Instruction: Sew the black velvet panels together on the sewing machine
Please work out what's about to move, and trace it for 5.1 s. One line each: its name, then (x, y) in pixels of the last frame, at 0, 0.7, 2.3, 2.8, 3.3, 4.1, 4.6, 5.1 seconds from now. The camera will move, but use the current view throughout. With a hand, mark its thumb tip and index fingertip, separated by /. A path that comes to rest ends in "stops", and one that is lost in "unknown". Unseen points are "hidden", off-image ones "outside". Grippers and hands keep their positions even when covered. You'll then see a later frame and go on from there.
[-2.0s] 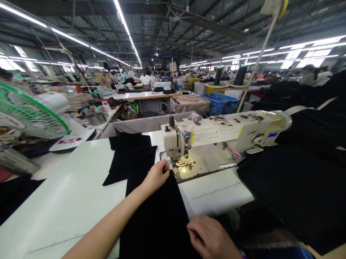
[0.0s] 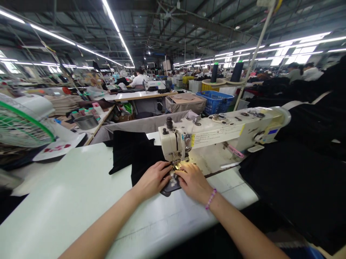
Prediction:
black velvet panel: (147, 161) (143, 159) (132, 160) stops
black velvet panel: (297, 189) (297, 189) (192, 220) (172, 136) (178, 243) (173, 230) (175, 232) (176, 234)
left hand: (171, 176)/(175, 170) (150, 168)/(142, 152) (160, 167)/(157, 168) unknown

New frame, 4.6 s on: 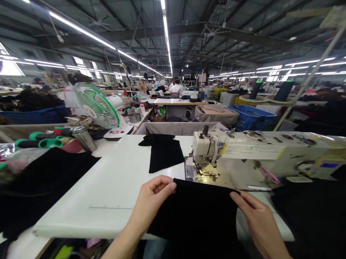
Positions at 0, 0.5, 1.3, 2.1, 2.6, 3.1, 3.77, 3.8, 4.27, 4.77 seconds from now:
black velvet panel: (197, 216) (197, 219) (211, 215) (219, 213) (185, 214) (187, 204) (188, 184) (189, 182) (188, 167) (185, 155)
left hand: (176, 185)/(174, 187) (175, 185)/(172, 184) (172, 180)/(162, 181) unknown
right hand: (230, 194)/(229, 193) (236, 197)/(233, 192) (235, 193)/(234, 192) (236, 186)/(239, 189) (214, 237)/(208, 236) (219, 230)/(211, 231) (219, 232)/(208, 227) (219, 231)/(207, 226) (210, 202)/(201, 198) (204, 179)/(200, 177)

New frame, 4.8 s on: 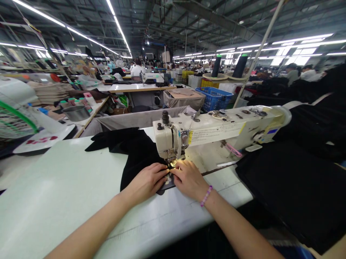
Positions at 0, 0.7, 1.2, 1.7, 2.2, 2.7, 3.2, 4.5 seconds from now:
black velvet panel: (142, 160) (142, 159) (108, 168) (116, 163) stops
black velvet panel: (292, 187) (292, 187) (279, 197) (258, 213) (177, 234) hidden (162, 243) (152, 240)
left hand: (165, 178)/(171, 174) (152, 164)/(143, 149) (143, 180)/(141, 170) outside/(201, 206) (143, 169)/(141, 174) unknown
right hand: (175, 175)/(170, 175) (245, 184)/(240, 176) unknown

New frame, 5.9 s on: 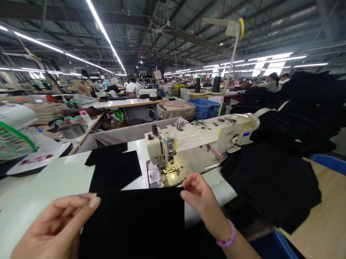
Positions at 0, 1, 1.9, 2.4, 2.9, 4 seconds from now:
black velvet panel: (138, 224) (143, 220) (139, 191) (136, 171) (133, 167) (121, 169)
black velvet panel: (270, 180) (270, 180) (270, 180) (270, 180) (270, 180) (225, 199)
left hand: (95, 196)/(85, 203) (158, 173)/(157, 172) (161, 214)/(170, 206) (159, 186)/(164, 183) (153, 171)/(157, 167) (175, 198)/(179, 191)
right hand: (181, 193)/(186, 187) (182, 226)/(172, 231) (174, 207)/(167, 209) (167, 182)/(163, 183) (211, 169)/(207, 166) (188, 188)/(181, 189)

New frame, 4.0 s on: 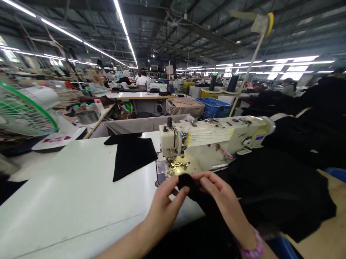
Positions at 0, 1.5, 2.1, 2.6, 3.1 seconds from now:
black velvet panel: (232, 198) (170, 215) (169, 198) (166, 202) (172, 204)
right hand: (203, 180)/(193, 181) (203, 199)/(202, 205) (183, 173)/(187, 175) (190, 174)/(190, 172) (202, 179)/(202, 173)

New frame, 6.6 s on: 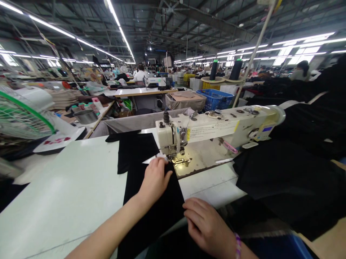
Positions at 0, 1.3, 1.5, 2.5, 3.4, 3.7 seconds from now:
black velvet panel: (154, 203) (142, 154) (140, 152) (130, 151) stops
black velvet panel: (289, 183) (289, 183) (289, 183) (253, 200) (165, 201) (175, 205)
left hand: (170, 174)/(170, 171) (165, 166)/(170, 163) (162, 161)/(165, 155) (181, 191)/(182, 168) (163, 172)/(169, 168) (159, 160)/(152, 159)
right hand: (194, 219)/(182, 220) (180, 172)/(174, 168) (209, 172)/(204, 168) (231, 183)/(231, 185) (156, 225)/(176, 181) (200, 162)/(200, 170)

